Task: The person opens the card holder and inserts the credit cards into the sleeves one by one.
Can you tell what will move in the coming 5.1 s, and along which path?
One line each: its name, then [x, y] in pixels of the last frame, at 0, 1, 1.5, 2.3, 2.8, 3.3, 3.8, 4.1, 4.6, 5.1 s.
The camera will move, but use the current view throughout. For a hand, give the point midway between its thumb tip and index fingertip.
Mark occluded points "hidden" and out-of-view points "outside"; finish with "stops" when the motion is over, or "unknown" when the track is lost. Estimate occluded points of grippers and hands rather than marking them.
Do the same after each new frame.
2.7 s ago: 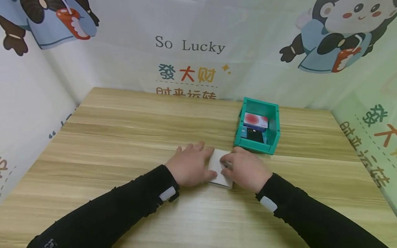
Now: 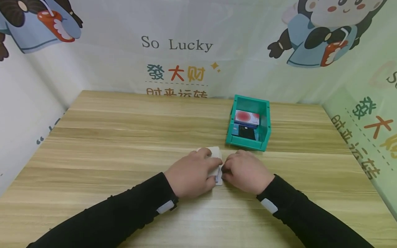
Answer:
white card holder: [213, 166] [199, 165] [199, 165] [201, 165] [200, 164] [200, 165] [197, 165] [198, 165] stops
left hand: [212, 166] [174, 152] [180, 164] [203, 163] [205, 159] [194, 156] [180, 156] [186, 160] [199, 165] [199, 166]
right hand: [217, 171] [212, 170] [212, 170] [210, 168] stops

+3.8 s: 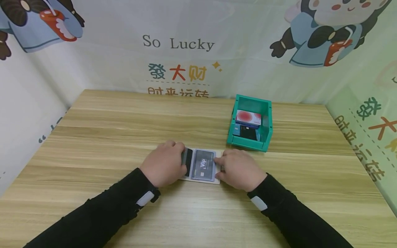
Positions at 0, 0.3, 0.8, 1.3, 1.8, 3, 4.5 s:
left hand: [181, 156] [187, 160] [200, 165] [200, 166] [200, 165] [201, 166] [184, 145]

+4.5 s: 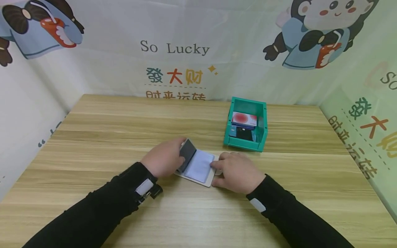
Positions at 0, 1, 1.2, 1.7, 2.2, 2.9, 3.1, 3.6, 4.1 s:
white card holder: [195, 166] [198, 163] [199, 163] [199, 163] [199, 163] [199, 163] [199, 163] [203, 165] [202, 171]
black credit card: [244, 134] [244, 134] [244, 134] hidden hidden [240, 126] [241, 124] [216, 136] [206, 144]
left hand: [181, 146] [181, 160] [182, 159] [182, 159] [181, 159] [182, 160] [185, 157] [198, 145] [198, 143]
right hand: [206, 171] [228, 137] [232, 134] [233, 134] [234, 133] [236, 133] [235, 129] [211, 138] [199, 147]

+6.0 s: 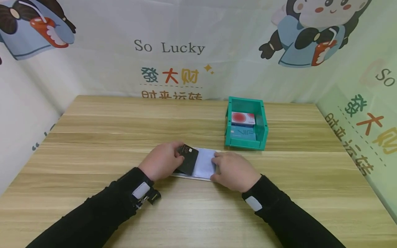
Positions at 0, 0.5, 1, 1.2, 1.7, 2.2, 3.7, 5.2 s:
black credit card: [187, 160] [191, 160] [193, 160] [195, 160] [200, 162] [203, 162] [206, 162] [206, 158]
left hand: [180, 149] [184, 149] [186, 150] [186, 151] [191, 153] [194, 156] [200, 164] [202, 159]

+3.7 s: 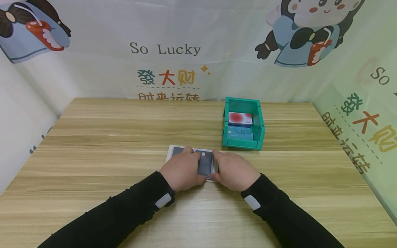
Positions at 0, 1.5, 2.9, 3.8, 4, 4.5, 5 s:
black credit card: [204, 163] [204, 159] [182, 161] hidden hidden hidden hidden
left hand: [198, 165] [200, 161] [177, 151] [177, 159] [179, 160] stops
right hand: [207, 161] [206, 165] [205, 166] [229, 130] [230, 128] [233, 133] [234, 131]

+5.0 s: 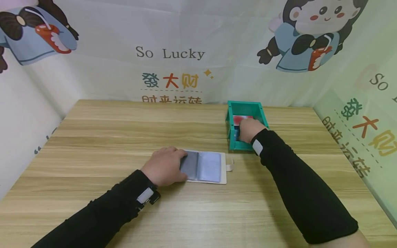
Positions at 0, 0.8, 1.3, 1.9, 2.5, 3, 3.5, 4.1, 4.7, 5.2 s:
blue credit card: [238, 134] [239, 131] [245, 125] [226, 140] [208, 165] [207, 166] [206, 170] [208, 170] [200, 169] [197, 166]
right hand: [236, 134] [233, 126] [239, 118] [223, 132] [201, 160] [200, 166] [200, 169] [202, 168] [197, 168] [196, 168]

